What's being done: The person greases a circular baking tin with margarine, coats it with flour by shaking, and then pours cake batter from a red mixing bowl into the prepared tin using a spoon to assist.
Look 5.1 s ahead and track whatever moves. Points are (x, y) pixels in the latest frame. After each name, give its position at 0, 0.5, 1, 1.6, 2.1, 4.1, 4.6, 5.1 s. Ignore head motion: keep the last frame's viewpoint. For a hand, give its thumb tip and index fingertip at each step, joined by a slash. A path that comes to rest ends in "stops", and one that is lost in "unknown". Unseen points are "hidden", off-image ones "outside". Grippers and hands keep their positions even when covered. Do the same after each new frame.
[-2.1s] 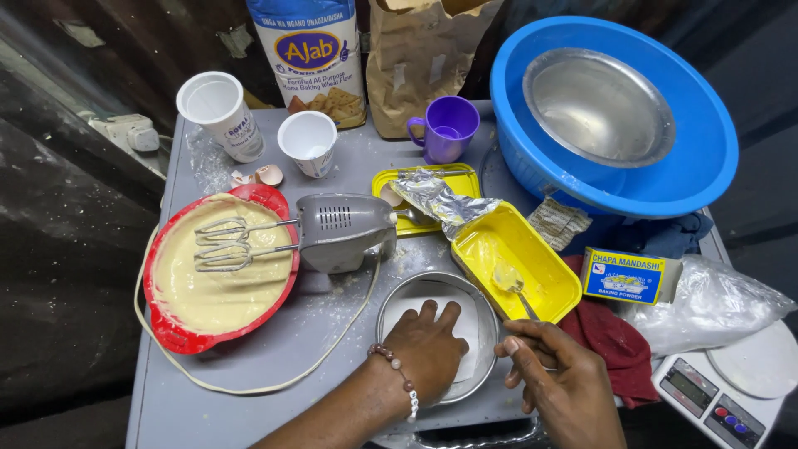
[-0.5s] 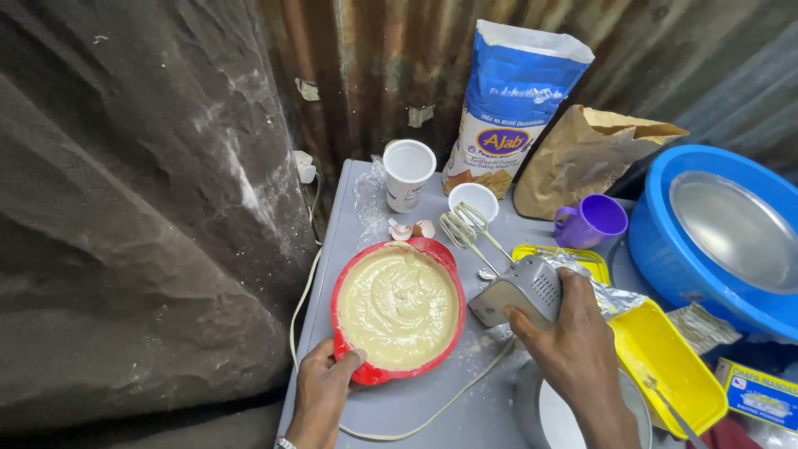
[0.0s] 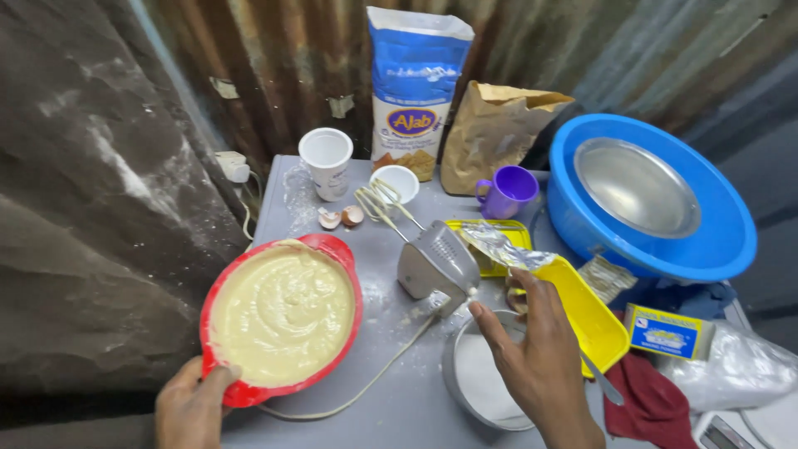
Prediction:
red mixing bowl: (283, 318) (311, 317) (487, 327) (541, 345) (500, 356) hidden hidden (460, 370)
left hand: (234, 370)/(235, 361) (249, 371)/(251, 352) (417, 355)/(420, 363) (472, 366)/(475, 371) (432, 369)/(424, 382) unknown
right hand: (477, 309)/(512, 274) (550, 414)/(563, 409) outside (662, 440)/(654, 408) (618, 385)/(614, 384) (447, 247)/(452, 246) (441, 249)/(451, 254) (545, 191)/(541, 204)

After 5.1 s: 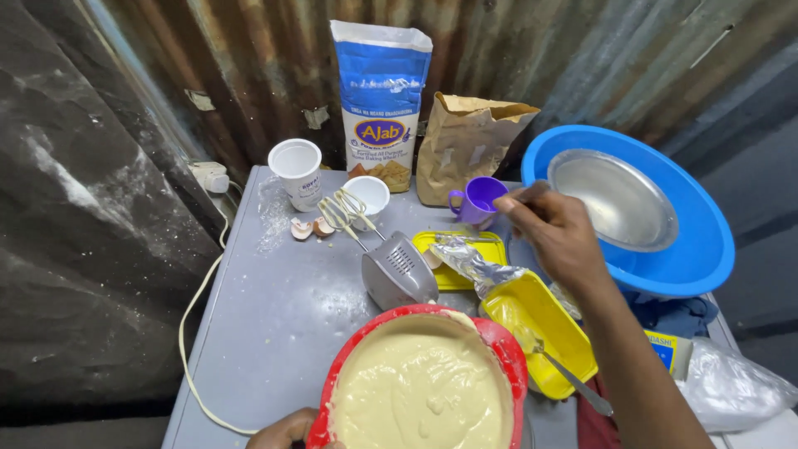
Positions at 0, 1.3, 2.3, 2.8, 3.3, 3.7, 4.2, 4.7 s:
red mixing bowl: (421, 387) (250, 375) (296, 351) (331, 333) (363, 333) (359, 332) (369, 335) (371, 336)
round metal baking tin: hidden (423, 393) (420, 353) (414, 395) stops
metal spoon: hidden (506, 372) (442, 350) (437, 386) (490, 378) (457, 361) (448, 339) (446, 327)
left hand: (346, 440)/(341, 431) (163, 421)/(157, 435) (215, 391)/(215, 400) (263, 377)/(251, 401) (310, 392)/(300, 418) (315, 398)/(302, 424) (323, 400)/(306, 434) (330, 402)/(325, 425)
right hand: (499, 202)/(498, 215) (418, 445)/(488, 396) (398, 411)/(436, 375) outside/(435, 423) (518, 426)/(509, 390) (488, 405)/(475, 377) (484, 388)/(469, 359) (480, 374)/(465, 350)

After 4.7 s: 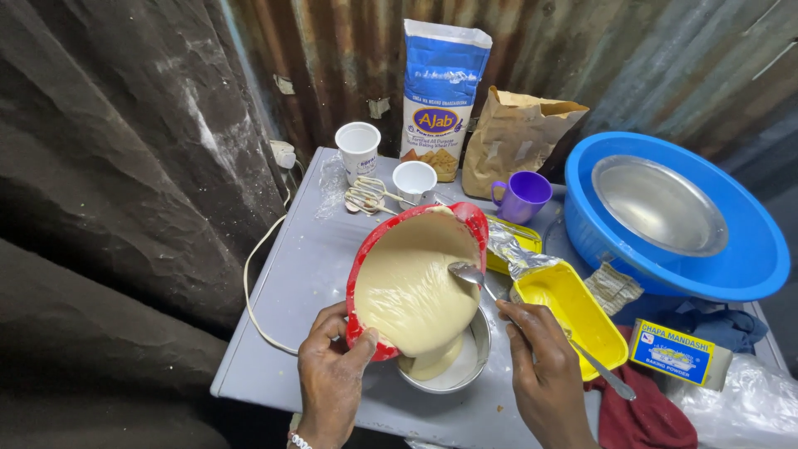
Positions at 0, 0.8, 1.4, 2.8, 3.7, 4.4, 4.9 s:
red mixing bowl: (415, 282) (416, 283) (411, 286) (396, 283) (407, 292) stops
metal spoon: (483, 286) (481, 317) (486, 329) (468, 336) (434, 350) (478, 336) (469, 321)
left hand: (374, 331)/(368, 348) (379, 334)/(373, 347) (380, 340)/(377, 337) (374, 341)/(369, 332) (377, 353)/(363, 365) (369, 345)/(362, 350) (369, 343)/(364, 345)
right hand: (510, 330)/(498, 308) (512, 352)/(494, 332) (525, 363)/(507, 348) (513, 370)/(492, 351) (479, 380)/(456, 366) (517, 376)/(504, 357) (505, 363)/(488, 342)

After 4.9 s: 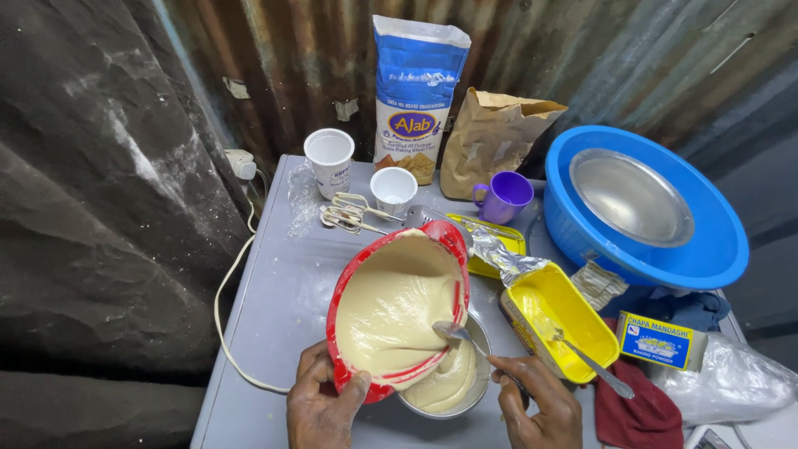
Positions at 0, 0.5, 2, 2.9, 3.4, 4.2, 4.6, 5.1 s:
red mixing bowl: (398, 311) (398, 308) (399, 305) (378, 305) (376, 302) (379, 293) (373, 292) (365, 290)
metal spoon: (469, 340) (473, 368) (429, 349) (480, 357) (487, 292) (472, 364) (429, 386) (481, 355)
left hand: (367, 377)/(361, 380) (367, 376)/(362, 373) (366, 375)/(360, 380) (351, 370)/(342, 348) (352, 366)/(344, 343) (363, 363)/(346, 339) (361, 363)/(343, 349) (354, 364)/(340, 343)
right hand: (510, 382)/(490, 361) (521, 403)/(497, 383) (475, 370)/(456, 360) (536, 371)/(513, 355) (540, 332)/(524, 309) (522, 381)/(509, 368) (488, 402)/(469, 394) (525, 387)/(511, 370)

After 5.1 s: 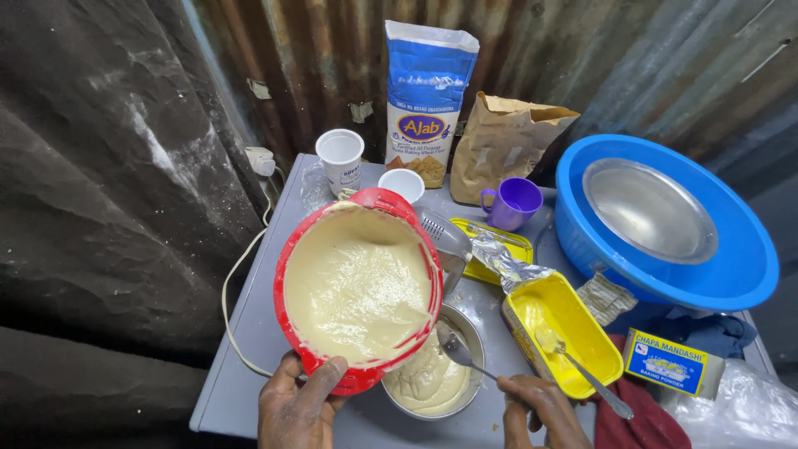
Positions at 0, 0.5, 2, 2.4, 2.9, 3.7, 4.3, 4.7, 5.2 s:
red mixing bowl: (359, 289) (341, 291) (338, 291) (343, 290) (369, 327) (395, 302) (386, 294) stops
metal spoon: (471, 363) (463, 353) (465, 352) (461, 345) (509, 345) (459, 321) (453, 331) (436, 338) (461, 324)
left hand: (341, 360)/(332, 340) (318, 359)/(311, 338) (309, 352)/(304, 332) (312, 350)/(305, 329) (322, 378)/(334, 355) (351, 363)/(353, 359) (356, 367)/(349, 377) (357, 368)/(359, 353) (358, 367)/(352, 375)
right hand: (513, 400)/(499, 381) (503, 389)/(488, 368) (499, 381)/(484, 358) (495, 375)/(483, 352) (552, 380)/(552, 365) (502, 348)/(488, 332) (507, 341)/(488, 335) (481, 349)/(466, 345) (509, 345)/(495, 335)

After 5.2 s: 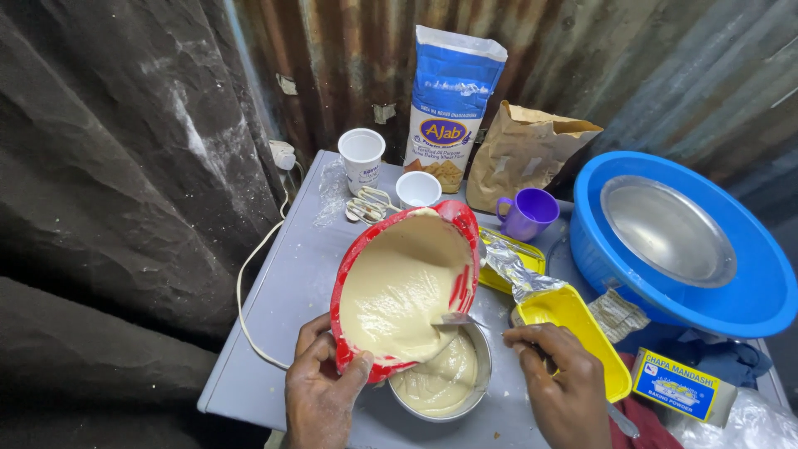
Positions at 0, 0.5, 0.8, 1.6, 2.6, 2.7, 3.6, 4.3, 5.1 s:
red mixing bowl: (404, 291) (399, 290) (394, 290) (379, 287) (372, 283) (373, 283) (370, 282) (359, 282) (359, 310)
metal spoon: (473, 323) (469, 353) (483, 357) (478, 353) (473, 341) (469, 328) (467, 351) (480, 350) (376, 281)
left hand: (369, 355)/(363, 363) (367, 353)/(362, 341) (363, 353)/(359, 340) (351, 349)/(344, 328) (343, 342)/(337, 326) (344, 343)/(338, 327) (340, 341)/(333, 341) (328, 340)/(332, 323) (323, 359)/(328, 345)
right hand: (519, 347)/(505, 336) (517, 372)/(503, 363) (532, 373)/(517, 363) (525, 366)/(508, 358) (521, 361)/(508, 351) (519, 355)/(506, 344) (514, 376)/(501, 365) (527, 378)/(512, 364) (425, 310)/(405, 285)

